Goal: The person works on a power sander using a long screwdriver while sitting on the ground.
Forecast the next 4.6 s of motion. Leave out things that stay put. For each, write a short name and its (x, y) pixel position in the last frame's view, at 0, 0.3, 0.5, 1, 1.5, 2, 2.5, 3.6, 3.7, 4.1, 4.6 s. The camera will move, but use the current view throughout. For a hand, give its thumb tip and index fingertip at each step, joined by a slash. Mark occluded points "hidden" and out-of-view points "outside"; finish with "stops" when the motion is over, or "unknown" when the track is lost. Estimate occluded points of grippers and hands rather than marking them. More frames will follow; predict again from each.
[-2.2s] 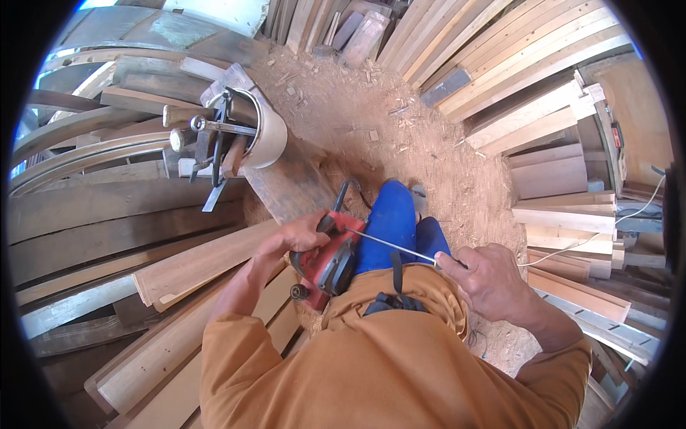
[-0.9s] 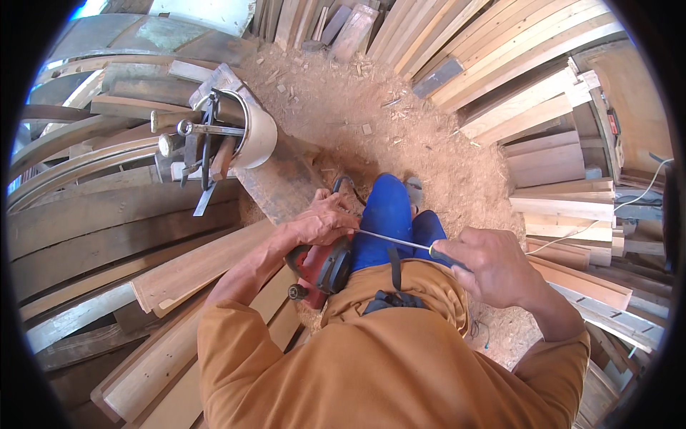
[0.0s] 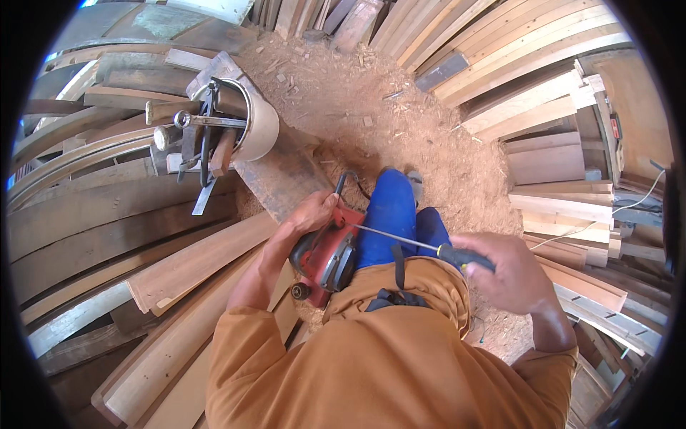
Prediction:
left hand: (335, 195)/(338, 207) (335, 195)/(337, 206) (334, 194)/(336, 206) (333, 194)/(334, 205) (331, 193)/(332, 203) (333, 197)/(328, 199) (329, 225)/(314, 202) stops
right hand: (470, 271)/(459, 244) (481, 270)/(469, 246) (469, 280)/(462, 252) (470, 270)/(477, 245) (466, 281)/(472, 256) (464, 283)/(467, 259) (478, 268)/(480, 243) (470, 267)/(471, 246) (471, 265)/(472, 247) (466, 278)/(460, 257) (471, 264)/(460, 236)

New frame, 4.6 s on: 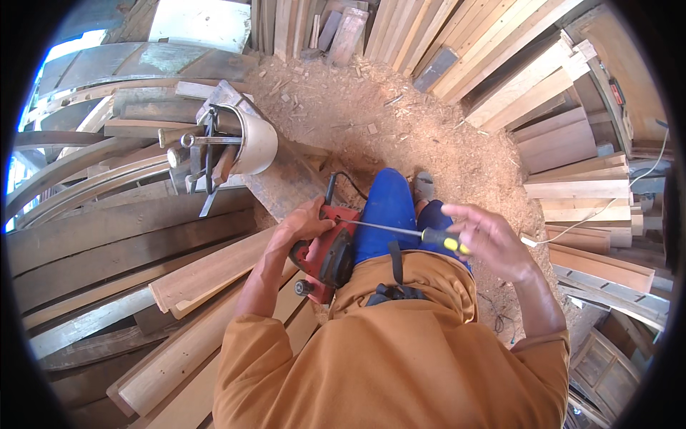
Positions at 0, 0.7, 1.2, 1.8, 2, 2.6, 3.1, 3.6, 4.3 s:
red and black power sander: (327, 250) (324, 249) (361, 207) (428, 138) (464, 144) (519, 141) (515, 141) (515, 141) (501, 142)
long screwdriver with black and yellow handle: (408, 232) (401, 237) (428, 151) (466, 121) (506, 143) (591, 232) (610, 243) (593, 255) (567, 285)
left hand: (332, 224)/(321, 205) (307, 243)/(301, 226) (370, 216)/(370, 193) (433, 166)/(437, 155) (446, 153)/(448, 149) (516, 139)/(518, 140) (510, 140)/(512, 139) (511, 143)/(507, 137) (499, 139)/(503, 135)
right hand: (456, 245)/(443, 218) (450, 258)/(438, 236) (465, 211)/(464, 200) (460, 179)/(459, 173) (496, 185)/(492, 186) (576, 242)/(574, 235) (593, 238)/(595, 239) (575, 248)/(574, 248) (550, 289)/(546, 290)

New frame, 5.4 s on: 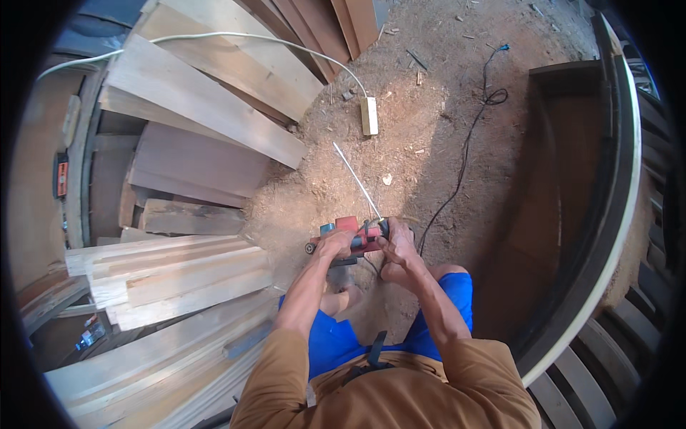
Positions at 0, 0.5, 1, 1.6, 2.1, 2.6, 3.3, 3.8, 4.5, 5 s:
red and black power sander: (346, 239) (351, 213) (348, 204) (357, 200) (351, 197) (356, 196) (364, 196) stops
long screwdriver with black and yellow handle: (363, 190) (372, 166) (394, 144) (390, 217) (370, 222) (369, 222) (364, 231) (360, 225) (367, 227) (372, 227)
left hand: (348, 252)/(350, 243) (351, 212)/(356, 202) (346, 190)/(338, 186) (354, 178)/(348, 185) (328, 165)/(337, 181) (332, 166)/(342, 180) (345, 177)/(354, 185) stops
right hand: (377, 240)/(388, 227) (380, 201)/(387, 195) (392, 183)/(399, 179) (406, 249)/(409, 232) (397, 249)/(393, 233) (394, 245)/(391, 231) (379, 256)/(378, 240) (380, 258)/(378, 240) (387, 253)/(386, 237) (393, 249)/(393, 237)

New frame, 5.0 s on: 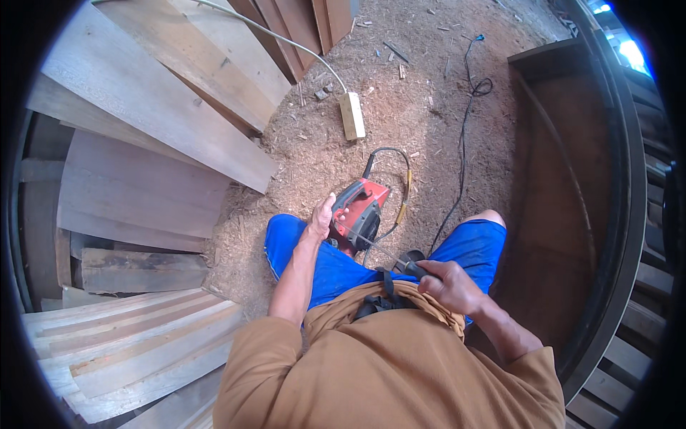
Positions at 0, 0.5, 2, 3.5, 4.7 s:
long screwdriver with black and yellow handle: (388, 255) (392, 252) (393, 251) (399, 254) (402, 248)
left hand: (331, 193)/(344, 200) (335, 222)/(340, 233) (332, 203)/(344, 206) (361, 231)/(366, 236) (344, 224)/(340, 209)
right hand: (425, 279)/(418, 263) (433, 274)/(424, 269) (439, 287)/(419, 264) (434, 276)/(421, 272) (435, 276)/(429, 242)

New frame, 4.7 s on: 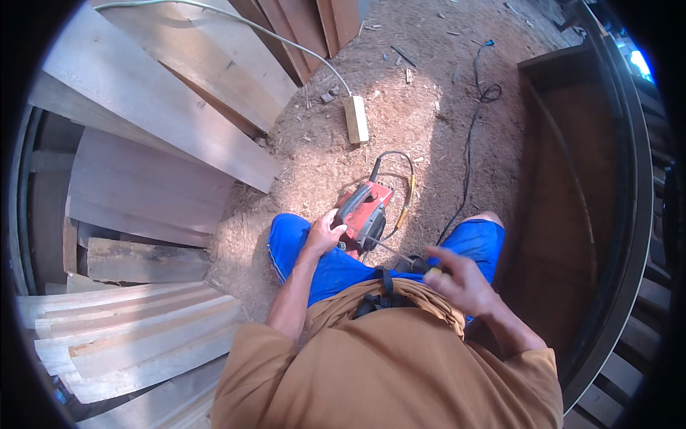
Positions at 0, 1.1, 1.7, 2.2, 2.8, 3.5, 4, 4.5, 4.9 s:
right hand: (427, 283)/(424, 249) (433, 279)/(429, 260) (438, 271)/(432, 251) (436, 285)/(424, 266) (436, 273)/(424, 271) (434, 284)/(428, 265) (436, 282)/(431, 259) (438, 282)/(433, 260) (445, 271)/(436, 262)

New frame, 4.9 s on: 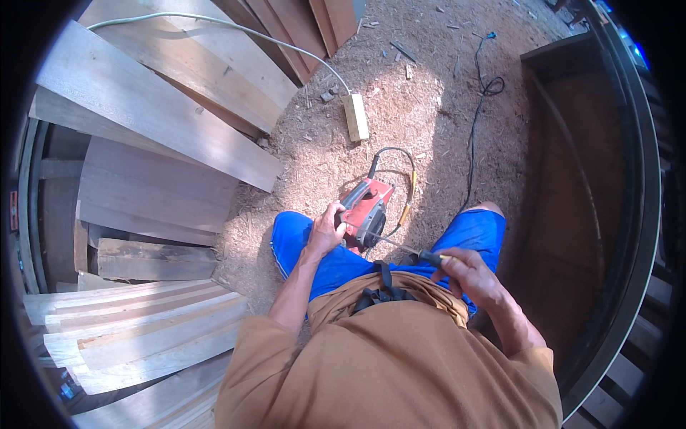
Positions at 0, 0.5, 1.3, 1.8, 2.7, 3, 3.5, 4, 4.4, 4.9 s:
long screwdriver with black and yellow handle: (401, 247) (405, 253) (403, 257) (402, 258) (392, 263) (390, 263) (389, 258) (392, 262) (396, 242) (401, 230)
left hand: (345, 223)/(341, 207) (343, 221)/(336, 201) (339, 219)/(332, 199) (340, 220)/(332, 199) (345, 199)/(344, 205) (345, 200)/(344, 207) (345, 198)/(346, 207) (346, 197)/(346, 205) (345, 184)/(344, 194) (346, 182)/(347, 192)
right hand: (442, 267)/(434, 259) (444, 284)/(436, 260) (437, 282)/(429, 263) (436, 282)/(427, 266) (422, 292)/(416, 267) (420, 298)/(413, 269) (420, 285)/(415, 256) (417, 294)/(412, 270) (430, 252)/(426, 237) (441, 246)/(431, 233)

